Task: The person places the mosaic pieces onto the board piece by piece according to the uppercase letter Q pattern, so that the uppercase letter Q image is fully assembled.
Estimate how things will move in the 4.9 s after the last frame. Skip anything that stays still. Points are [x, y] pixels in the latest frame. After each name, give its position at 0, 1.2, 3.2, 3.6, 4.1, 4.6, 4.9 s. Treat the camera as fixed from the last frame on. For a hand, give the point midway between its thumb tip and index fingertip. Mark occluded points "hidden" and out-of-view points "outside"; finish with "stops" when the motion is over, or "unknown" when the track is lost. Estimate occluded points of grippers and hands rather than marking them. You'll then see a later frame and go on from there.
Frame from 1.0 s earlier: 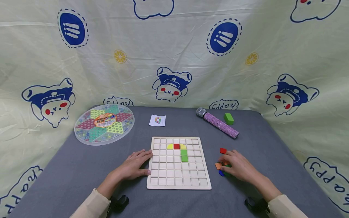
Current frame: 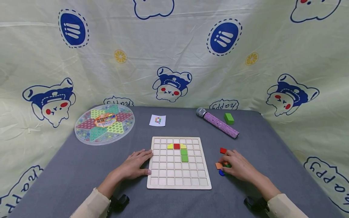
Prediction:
orange square tile: [219, 165] [196, 157] [170, 151] stops
right hand: [225, 165] [203, 157] [177, 152] [177, 152] [180, 151] [195, 152] [208, 154]

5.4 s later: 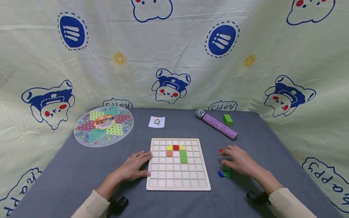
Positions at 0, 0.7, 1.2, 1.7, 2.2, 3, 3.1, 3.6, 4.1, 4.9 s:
orange square tile: hidden [225, 162] [225, 162] [225, 162] [217, 158] [187, 156] [183, 157] [174, 159] [171, 159] [169, 160]
right hand: [226, 158] [233, 161] [231, 161] [231, 162] [224, 159] [196, 157] [192, 157] [182, 158] [179, 158] [178, 159]

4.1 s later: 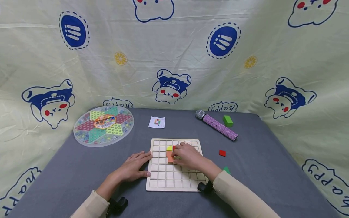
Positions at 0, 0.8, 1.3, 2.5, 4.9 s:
right hand: [179, 159] [178, 160] [182, 157] [224, 166] [228, 169]

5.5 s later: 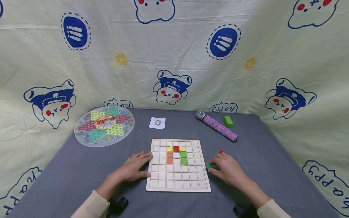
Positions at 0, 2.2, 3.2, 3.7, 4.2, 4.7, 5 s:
dark green quarter-circle tile: [208, 166] [170, 167] stops
right hand: [214, 167] [177, 167] [198, 160] [216, 156] [224, 154] [227, 154] [228, 154]

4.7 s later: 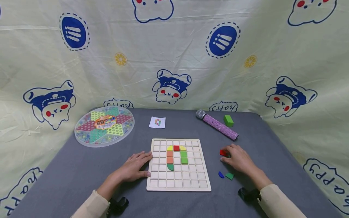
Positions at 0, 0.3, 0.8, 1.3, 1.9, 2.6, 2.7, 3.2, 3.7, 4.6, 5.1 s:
red square tile: [223, 153] [223, 152] [223, 153] [222, 153] [221, 153] [203, 158] [200, 159] [188, 165] [180, 166] [177, 167] [178, 167]
right hand: [227, 153] [228, 153] [229, 154] [230, 154] [229, 153] [211, 159] [208, 160] [196, 164] [188, 165] [186, 166] [190, 165]

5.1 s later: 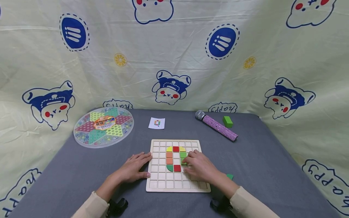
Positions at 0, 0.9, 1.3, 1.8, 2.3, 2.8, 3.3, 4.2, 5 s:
dark green quarter-circle tile: [230, 177] [230, 177] [230, 177] [229, 177] [228, 177] [224, 176] [224, 175] [216, 170] [188, 168]
right hand: [189, 166] [217, 170] [228, 174] [236, 176] [237, 180] [229, 177] [232, 176] [220, 169] [193, 167]

